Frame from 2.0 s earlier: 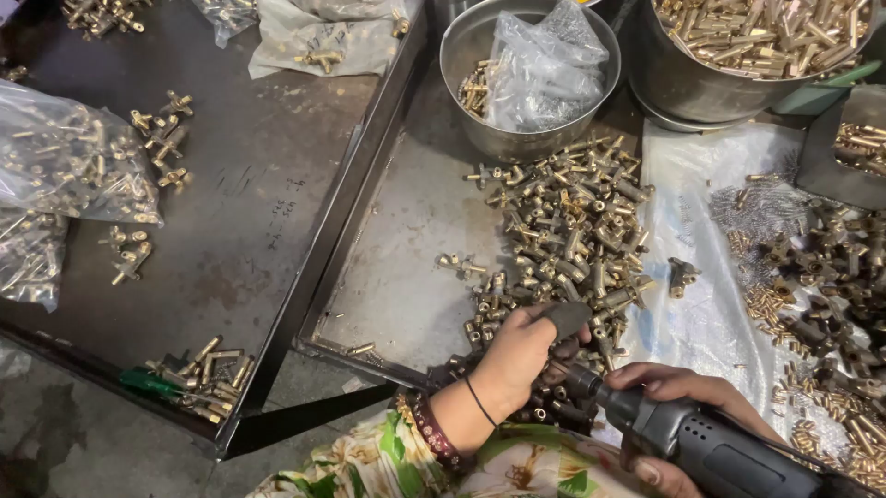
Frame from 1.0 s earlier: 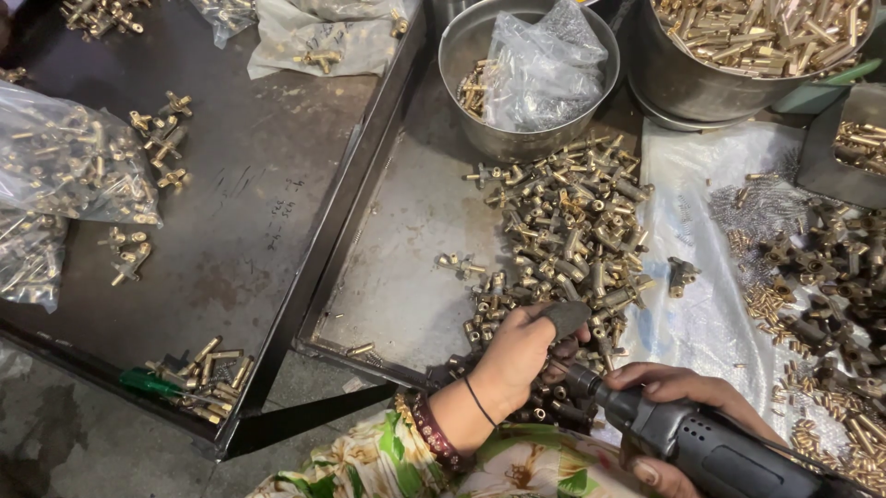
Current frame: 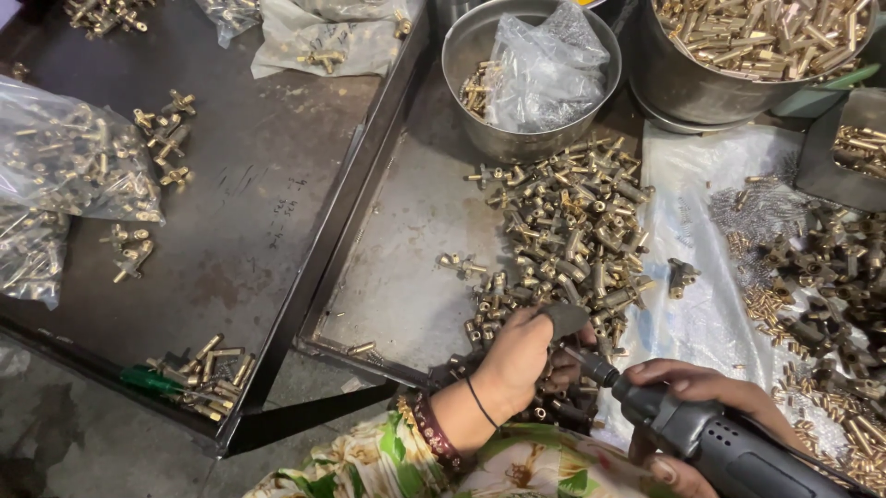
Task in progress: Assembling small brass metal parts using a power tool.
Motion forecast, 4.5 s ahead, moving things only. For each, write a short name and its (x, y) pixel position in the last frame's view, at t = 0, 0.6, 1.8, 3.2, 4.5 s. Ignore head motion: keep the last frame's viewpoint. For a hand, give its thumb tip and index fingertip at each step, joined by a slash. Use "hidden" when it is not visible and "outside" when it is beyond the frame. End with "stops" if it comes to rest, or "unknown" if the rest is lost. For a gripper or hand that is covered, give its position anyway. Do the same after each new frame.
grey electric screwdriver: (717, 441) (712, 450) (726, 437) (728, 433) (737, 428)
small brass valve fitting: (554, 344) (549, 334) (299, 177) hidden hidden
small brass valve fitting: (462, 264) (462, 264) (462, 264) (552, 340) (202, 161)
left hand: (570, 314)/(581, 342) (549, 282)/(573, 331) (383, 233)/(403, 198) (563, 295)/(585, 330) (507, 290)/(530, 269)
right hand: (650, 454)/(673, 386) (646, 457)/(667, 397) (661, 442)/(688, 388) (673, 442)/(695, 386) (677, 437)/(705, 379)

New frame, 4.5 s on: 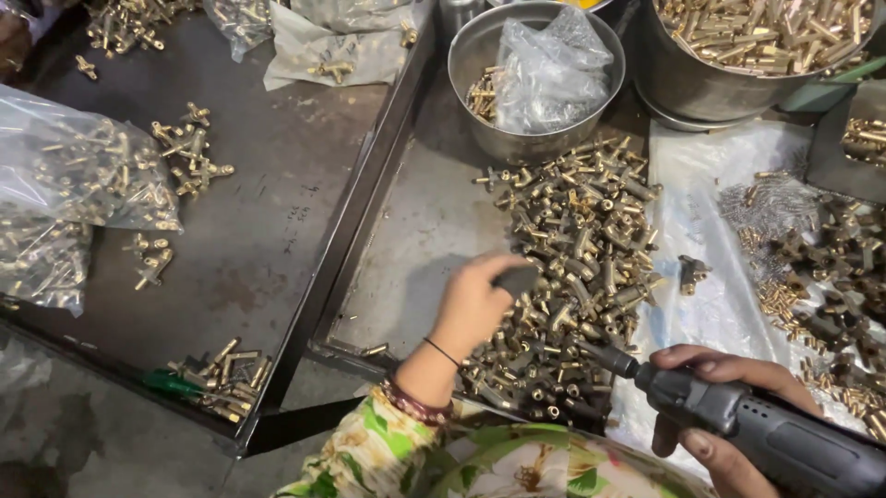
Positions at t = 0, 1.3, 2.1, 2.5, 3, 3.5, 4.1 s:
grey electric screwdriver: (741, 419) (739, 445) (755, 458) (751, 452) (770, 419) (755, 427) (718, 435)
small brass valve fitting: hidden (558, 333) (555, 343) (555, 344) (570, 348) hidden hidden
left hand: (512, 289)/(534, 268) (565, 290)/(590, 331) (571, 301)/(596, 343) (571, 298)/(599, 339) (563, 326)/(600, 322) (441, 267)/(440, 242) (468, 313)/(478, 280)
right hand: (681, 429)/(708, 371) (676, 456)/(700, 395) (704, 477)/(711, 408) (695, 469)/(706, 402) (735, 448)/(729, 370) (710, 450)/(701, 379) (648, 455)/(657, 393)

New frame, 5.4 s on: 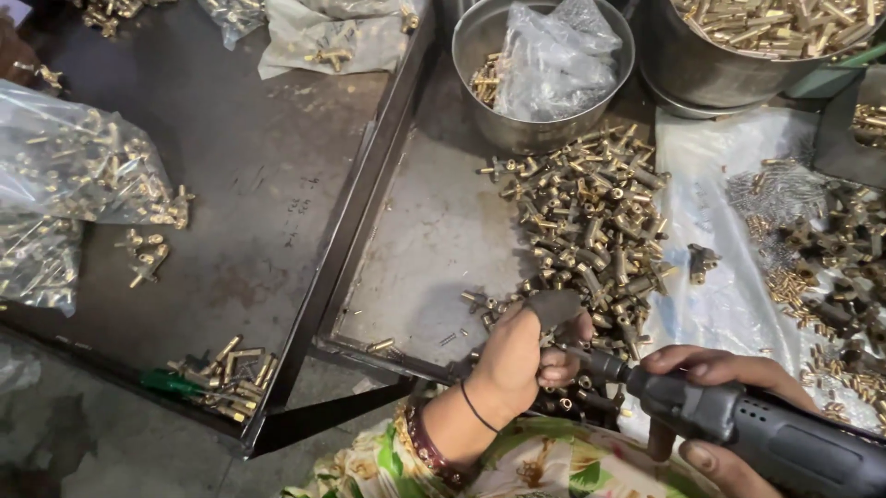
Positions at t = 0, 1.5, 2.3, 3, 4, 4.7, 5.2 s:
grey electric screwdriver: (741, 421) (749, 402) (751, 404) (744, 403) (775, 398) (758, 429) (848, 486)
small brass valve fitting: hidden hidden (552, 339) (547, 330) (560, 343) (468, 266) hidden
left hand: (559, 300)/(579, 333) (501, 291)/(496, 260) (570, 309)/(583, 301) (553, 292)/(579, 318) (562, 304)/(592, 318) (456, 277)/(467, 273) (495, 367)/(506, 308)
right hand: (679, 439)/(693, 376) (704, 424)/(699, 358) (697, 426)/(707, 360) (693, 428)/(698, 363) (733, 424)/(719, 351) (676, 440)/(684, 381) (758, 463)/(791, 417)

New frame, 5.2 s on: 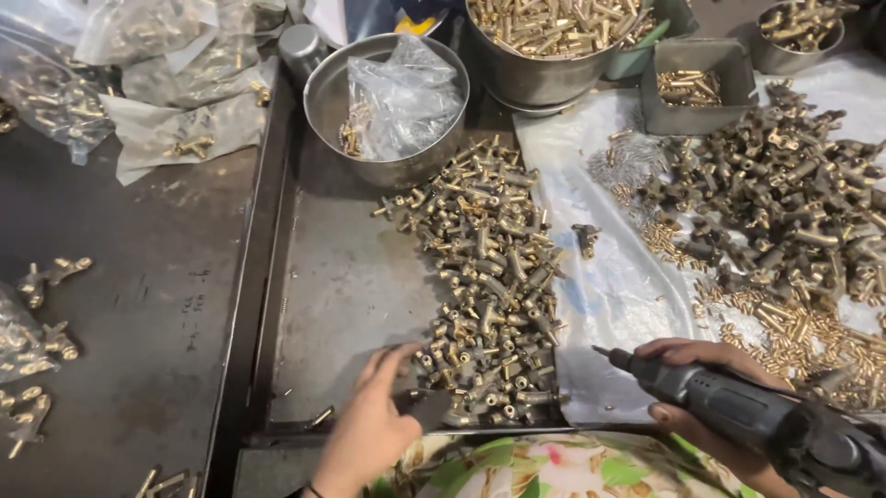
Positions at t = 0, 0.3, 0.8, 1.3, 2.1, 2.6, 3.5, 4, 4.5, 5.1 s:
grey electric screwdriver: (720, 403) (735, 423) (684, 441) (681, 439) (695, 417) (695, 394) (710, 403) (703, 400) (707, 385) (700, 382)
pile of brass valve fittings: (482, 279) (492, 277) (476, 261) (469, 259) (452, 243) (449, 243) (454, 247) (447, 247) (461, 236) (461, 236)
left hand: (419, 408)/(415, 344) (459, 412)/(441, 329) (403, 357)/(403, 294) (539, 443)/(585, 397) (430, 366)/(446, 346) (378, 393)/(324, 313) (466, 362)/(490, 351) (468, 383)/(488, 360) (429, 318)/(453, 329) (435, 314)/(461, 329)
right hand: (655, 410)/(664, 359) (673, 422)/(684, 377) (656, 421)/(635, 372) (633, 428)/(631, 377) (642, 419)/(646, 377) (644, 403)/(647, 362) (655, 411)/(658, 360) (657, 409)/(662, 362) (664, 395)/(672, 345) (657, 389)/(665, 342)

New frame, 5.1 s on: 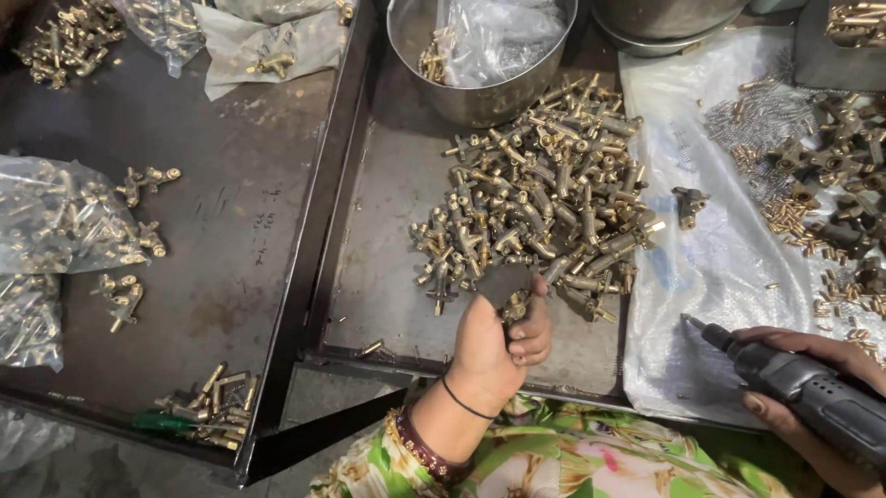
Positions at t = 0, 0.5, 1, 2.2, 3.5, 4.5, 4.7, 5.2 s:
grey electric screwdriver: (810, 394) (810, 398) (856, 410) (787, 448) (779, 471) (773, 476) (751, 475) (780, 485)
small brass valve fitting: hidden hidden hidden (573, 330) (576, 340) (328, 256) (268, 235) hidden
left hand: (510, 271)/(535, 290) (440, 278)/(464, 228) (596, 324)/(613, 302) (567, 271)/(600, 322) (575, 289)/(605, 321) (457, 279)/(479, 271) (446, 248)/(455, 209) (563, 303)/(604, 259)
right hand: (750, 392)/(772, 342) (745, 399)/(768, 343) (764, 398)/(798, 336) (724, 466)/(752, 386) (715, 476)/(741, 410) (734, 494)/(722, 427) (706, 485)/(711, 417) (723, 489)/(717, 436)

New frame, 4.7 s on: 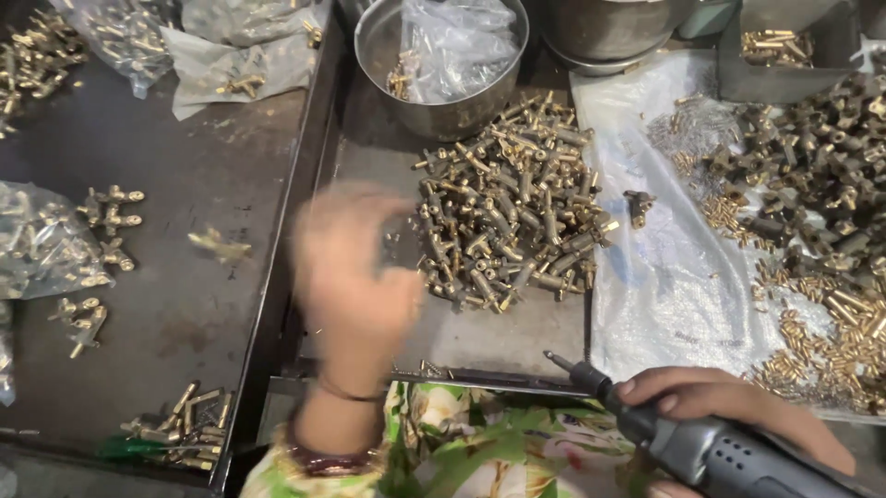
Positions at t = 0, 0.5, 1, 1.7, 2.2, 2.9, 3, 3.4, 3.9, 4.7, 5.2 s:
grey electric screwdriver: (706, 451) (730, 456) (758, 438) (733, 425) (689, 460) (716, 445) (716, 444) (696, 461) (697, 453) hidden hidden
small brass valve fitting: hidden (569, 281) (517, 315) (538, 318) (549, 334) (538, 324) (535, 321) (546, 333) (552, 330) hidden hidden
left hand: (406, 252)/(413, 213) (527, 303)/(563, 257) (513, 278)/(521, 282) (524, 260)/(564, 302) (549, 288)/(577, 312) (544, 275)/(571, 310) (537, 270)/(569, 306) (543, 277)/(579, 306) (547, 276)/(576, 296) outside outside
right hand: (667, 466)/(666, 399) (680, 466)/(672, 416) (663, 457)/(682, 381) (665, 442)/(688, 375) (707, 464)/(665, 428) (721, 472)/(686, 407) (716, 469)/(684, 404) (723, 460)/(668, 420) (719, 460)/(671, 416) unknown

